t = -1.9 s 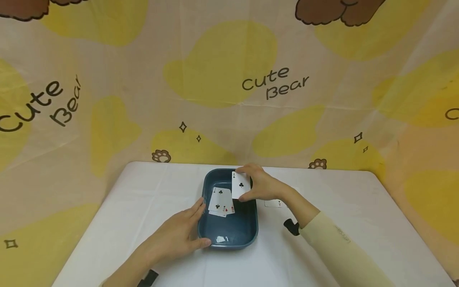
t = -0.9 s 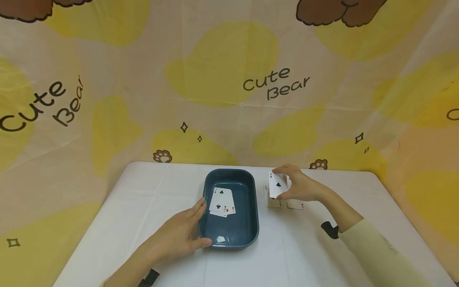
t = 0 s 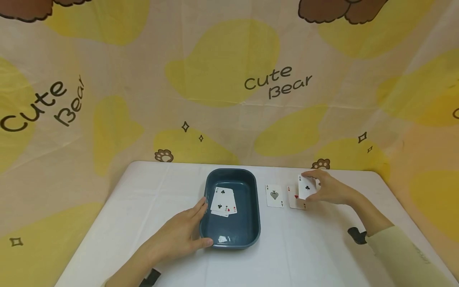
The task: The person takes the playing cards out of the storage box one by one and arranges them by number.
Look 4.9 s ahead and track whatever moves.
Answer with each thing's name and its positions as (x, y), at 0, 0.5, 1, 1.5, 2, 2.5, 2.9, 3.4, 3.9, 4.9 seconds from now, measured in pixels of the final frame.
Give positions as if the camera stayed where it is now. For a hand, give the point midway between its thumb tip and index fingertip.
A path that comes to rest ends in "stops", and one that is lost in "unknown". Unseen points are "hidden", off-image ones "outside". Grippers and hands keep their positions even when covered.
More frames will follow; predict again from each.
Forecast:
ace of clubs playing card: (307, 187) (316, 192) (317, 197) stops
right hand: (301, 188) (310, 194) (311, 198) (312, 201) (312, 202) (312, 198) (306, 187) (293, 181) (275, 181) (237, 186)

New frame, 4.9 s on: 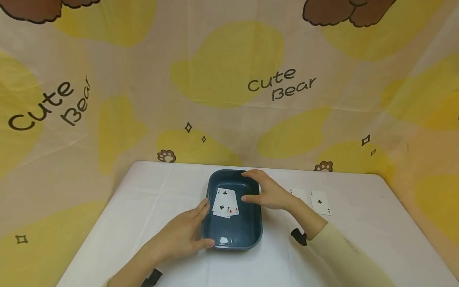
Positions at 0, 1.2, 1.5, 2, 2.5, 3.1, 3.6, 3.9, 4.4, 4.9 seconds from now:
right hand: (239, 187) (217, 197) (217, 200) (218, 201) (218, 202) (217, 203) stops

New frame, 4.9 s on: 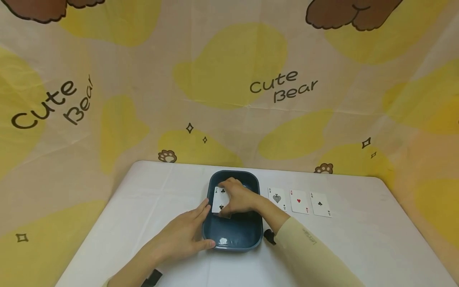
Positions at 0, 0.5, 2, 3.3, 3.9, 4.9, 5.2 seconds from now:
two of clubs playing card: (222, 199) (228, 198) (267, 205) (281, 227) stops
right hand: (216, 200) (221, 199) (260, 206) (275, 228) (274, 232) (273, 229) (275, 227)

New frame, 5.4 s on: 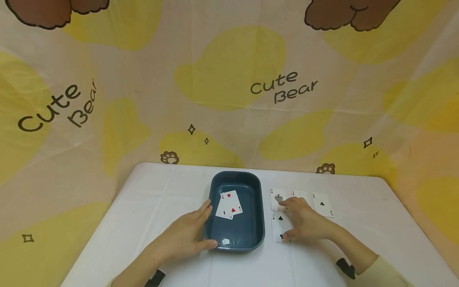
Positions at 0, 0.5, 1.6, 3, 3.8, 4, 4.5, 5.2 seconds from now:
right hand: (278, 220) (276, 205) (246, 192) (226, 199) stops

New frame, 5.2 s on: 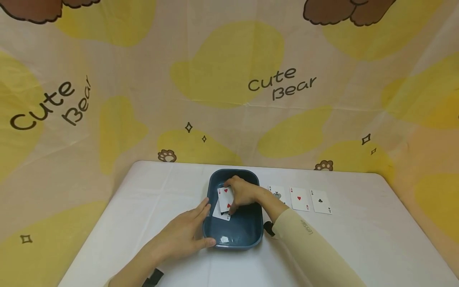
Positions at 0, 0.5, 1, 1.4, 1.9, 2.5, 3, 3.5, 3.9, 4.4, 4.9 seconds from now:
two of hearts playing card: (227, 199) (231, 194) (244, 191) (256, 190) (269, 197) (290, 206) (304, 214) (305, 222) (305, 225) stops
right hand: (223, 200) (227, 196) (240, 193) (252, 193) (266, 198) (287, 207) (300, 216) (301, 225) (300, 228) stops

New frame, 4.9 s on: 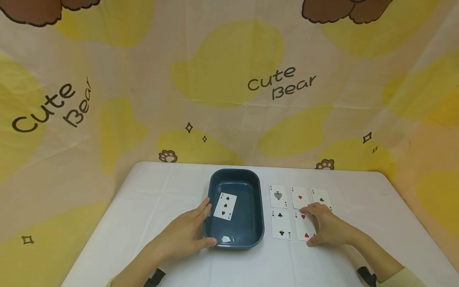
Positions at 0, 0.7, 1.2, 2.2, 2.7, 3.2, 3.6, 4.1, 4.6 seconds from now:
right hand: (300, 228) (301, 211) (290, 201) (251, 194) (231, 197) (220, 198) (220, 205) stops

